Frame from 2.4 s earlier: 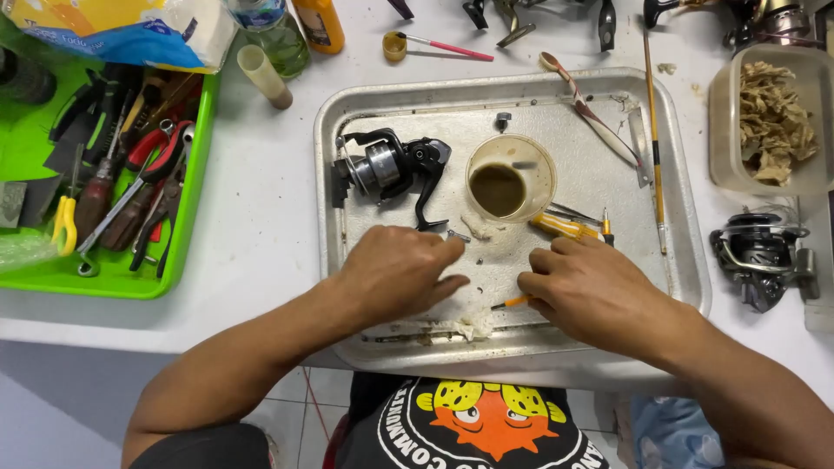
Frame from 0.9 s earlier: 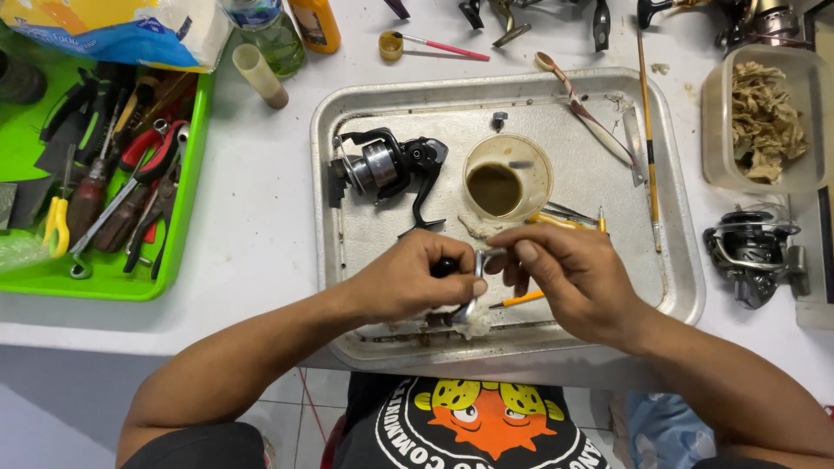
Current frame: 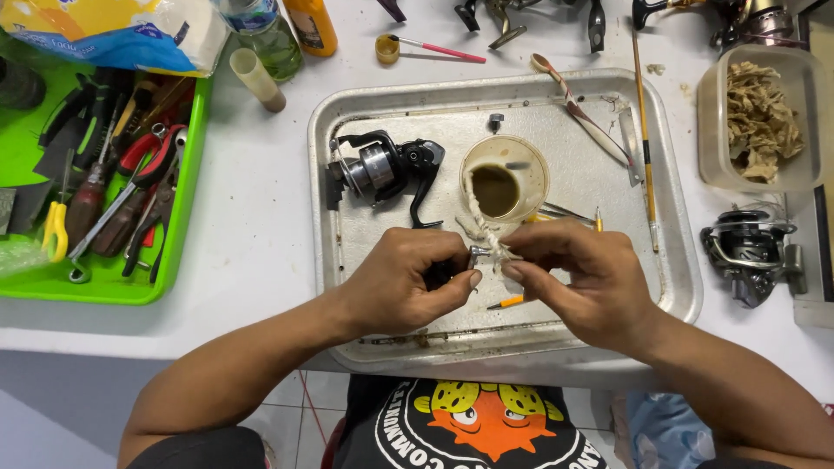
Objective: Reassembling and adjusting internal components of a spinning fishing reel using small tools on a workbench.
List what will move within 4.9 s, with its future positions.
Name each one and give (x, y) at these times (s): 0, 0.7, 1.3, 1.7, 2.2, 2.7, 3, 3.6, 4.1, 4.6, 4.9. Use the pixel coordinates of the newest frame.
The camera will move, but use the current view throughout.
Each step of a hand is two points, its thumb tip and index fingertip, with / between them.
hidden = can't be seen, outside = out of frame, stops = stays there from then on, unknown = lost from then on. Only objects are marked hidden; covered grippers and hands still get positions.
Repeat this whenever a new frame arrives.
silver reel handle arm: (474, 254) (486, 280) (482, 265) (464, 246) (488, 271) (490, 287) (491, 284) (493, 273) (564, 296) (517, 235) (505, 239)
black reel handle knob: (440, 274) (441, 281) (441, 287) (425, 272) hidden hidden hidden (450, 284) (465, 257) (467, 251) (471, 245)
twisted white tissue: (490, 240) (500, 289) (491, 241) (481, 306) (465, 319) (445, 335) stops
left hand: (478, 273)/(462, 284) (485, 298)/(468, 304) (482, 287)/(463, 295) (467, 265)/(453, 275) (486, 286)/(478, 285) (482, 286)/(475, 288) (485, 290)/(476, 294) (488, 306)/(476, 309) (463, 269)/(481, 248) (481, 269)/(478, 237) (479, 268)/(473, 229)
right hand: (508, 273)/(505, 243) (498, 277)/(485, 281) (498, 272)/(500, 260) (487, 301)/(492, 305) (500, 281)/(488, 280) (486, 305)/(480, 314) (507, 284)/(499, 288) (498, 279)/(484, 258) (572, 310)/(574, 291) (523, 236)/(530, 228) (513, 248)/(506, 237)

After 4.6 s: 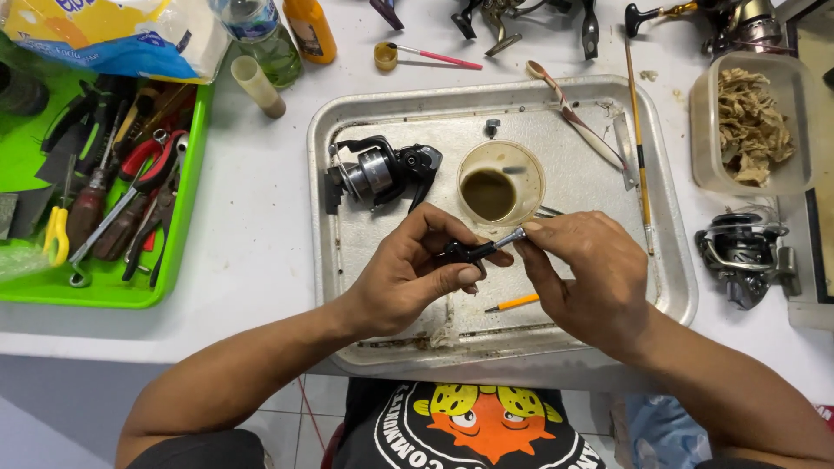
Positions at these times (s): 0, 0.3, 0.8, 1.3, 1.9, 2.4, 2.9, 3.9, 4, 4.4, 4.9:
silver reel handle arm: (513, 237) (501, 241) (502, 245) (508, 240) (508, 240) (503, 257) (507, 286) (520, 269) stops
black reel handle knob: (464, 253) (469, 247) (469, 255) (474, 242) (473, 240) (468, 252) (472, 252) (485, 235) (482, 238) (481, 238) (483, 230)
left hand: (478, 271)/(475, 239) (476, 270)/(470, 232) (484, 280)/(493, 222) (449, 250)/(452, 192) (474, 259)/(482, 244) (473, 269)/(473, 283) (475, 257)/(487, 236) (465, 285)/(485, 256) (453, 277)/(475, 235) (432, 277)/(480, 214) (440, 317)/(494, 259)
right hand: (519, 238)/(525, 230) (509, 250)/(502, 239) (505, 256)/(502, 234) (509, 260)/(515, 235) (509, 261)/(513, 236) (504, 263)/(503, 249) (498, 262)/(484, 264) (520, 249)/(505, 247) (518, 253)/(501, 251) (515, 254)/(501, 253) (519, 248)/(505, 249)

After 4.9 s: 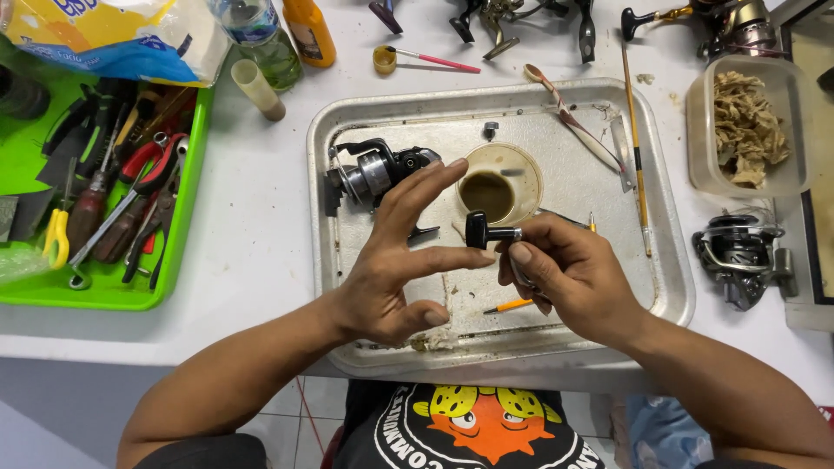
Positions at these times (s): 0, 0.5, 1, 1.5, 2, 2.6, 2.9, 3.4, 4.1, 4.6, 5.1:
silver reel handle arm: (517, 266) (518, 248) (499, 266) (503, 267) (595, 177) (576, 158) (581, 164) (588, 166) (589, 179) (540, 214) (434, 200)
black reel handle knob: (482, 231) (483, 240) (469, 251) (471, 261) (432, 210) (432, 263) (425, 259) (416, 254) stops
left hand: (440, 316)/(493, 259) (452, 268)/(466, 255) (464, 258)/(469, 253) (476, 272)/(480, 255) (427, 217)/(451, 205) (429, 274)/(437, 260) (471, 311)/(478, 281) unknown
right hand: (518, 249)/(503, 249) (520, 257)/(503, 254) (491, 269)/(478, 261) (497, 273)/(489, 261) (591, 169)/(584, 167) (571, 166)/(573, 170) (581, 161)/(579, 166) (588, 154)/(579, 164) (594, 163)/(580, 166) (564, 207)/(548, 198) (483, 209)/(475, 220)

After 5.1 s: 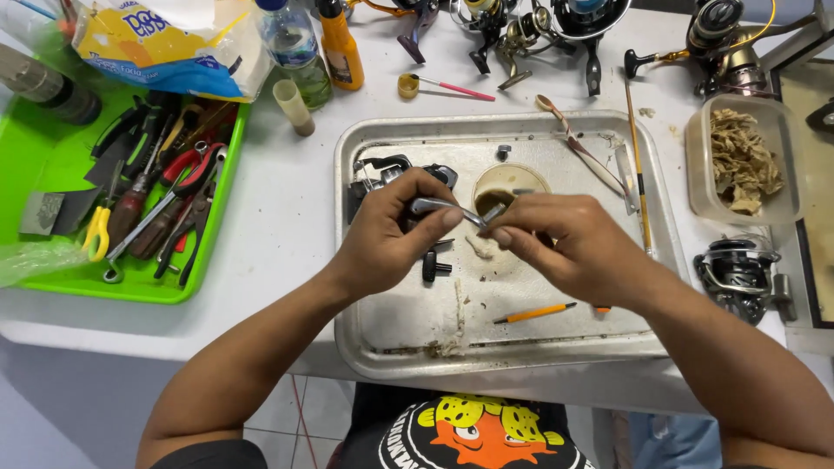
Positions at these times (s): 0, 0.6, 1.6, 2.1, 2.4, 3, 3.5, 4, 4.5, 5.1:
silver reel handle arm: (456, 211) (368, 144) (380, 82) (367, 76) (367, 75) (370, 76) (382, 70) (396, 75) (400, 73) (420, 83)
small pink brush: (453, 87) (445, 87) (439, 56) (428, 48) (425, 51) (428, 41) (481, 52) (478, 94) (482, 88) (522, 29)
left hand: (456, 215)/(457, 205) (374, 140)/(357, 143) (386, 66)/(385, 69) (373, 65)/(368, 69) (372, 65)/(369, 68) (374, 66)/(370, 68) (384, 56)/(382, 67) (399, 60)/(398, 71) (411, 65)/(402, 69) (434, 90)/(434, 75)
right hand: (500, 220)/(492, 231) (458, 94)/(469, 92) (432, 66)/(426, 54) (416, 54)/(410, 51) (415, 58)/(410, 54) (417, 45)/(415, 44) (454, 46)/(447, 45) (456, 90)/(448, 89) (463, 74)/(454, 76) (502, 23)/(492, 35)

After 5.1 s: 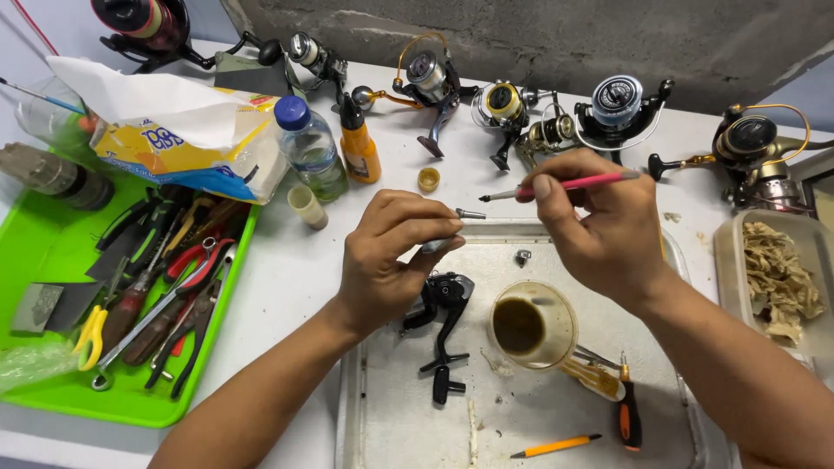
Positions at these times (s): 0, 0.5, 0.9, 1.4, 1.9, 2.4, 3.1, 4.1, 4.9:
silver reel handle arm: (447, 232) (467, 232) (465, 231) (467, 233) (461, 234) (421, 203) (429, 210) (414, 201) (374, 273)
small pink brush: (560, 186) (546, 205) (539, 226) (545, 205) (568, 207) (549, 264) (524, 271) (549, 244) (520, 207)
left hand: (462, 237)/(464, 227) (466, 254)/(475, 249) (462, 251)/(475, 247) (462, 254)/(479, 251) (460, 254)/(472, 248) (411, 193)/(409, 190) (421, 196)/(422, 196) (408, 189)/(409, 188) (373, 267)/(364, 267)
right hand: (539, 180)/(527, 186) (527, 192)/(515, 201) (514, 211)/(505, 221) (522, 192)/(513, 202) (539, 195)/(528, 204) (527, 250)/(513, 243) (503, 262)/(484, 254) (523, 229)/(511, 228) (531, 214)/(523, 188)

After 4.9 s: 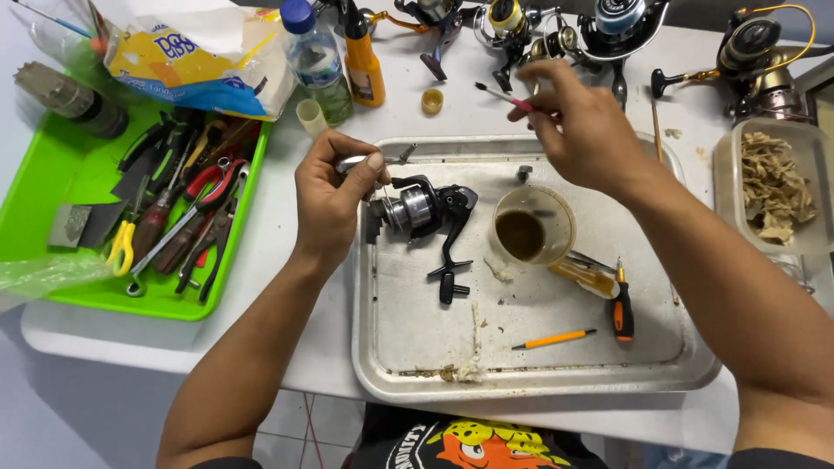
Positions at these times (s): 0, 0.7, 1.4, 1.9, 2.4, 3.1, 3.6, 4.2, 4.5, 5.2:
silver reel handle arm: (383, 160) (386, 168) (379, 151) (377, 148) (377, 148) (436, 200) (443, 208) (442, 206) (442, 206) (401, 162)
small pink brush: (523, 106) (474, 95) (439, 79) (440, 81) (445, 84) (549, 195) (547, 195) (543, 191) (543, 191) (556, 72)
left hand: (382, 153)/(373, 155) (381, 169)/(372, 163) (375, 152)/(366, 152) (373, 150)/(365, 150) (374, 149)/(365, 149) (436, 204)/(428, 197) (443, 215)/(435, 207) (442, 213)/(434, 205) (442, 211)/(434, 204) (396, 166)/(386, 164)
right hand: (534, 112)/(526, 85) (472, 96)/(470, 94) (456, 66)/(455, 70) (461, 68)/(463, 78) (470, 70)/(469, 78) (559, 196)/(554, 185) (556, 197)/(552, 185) (552, 191)/(550, 179) (549, 192)/(552, 180) (554, 86)/(551, 72)

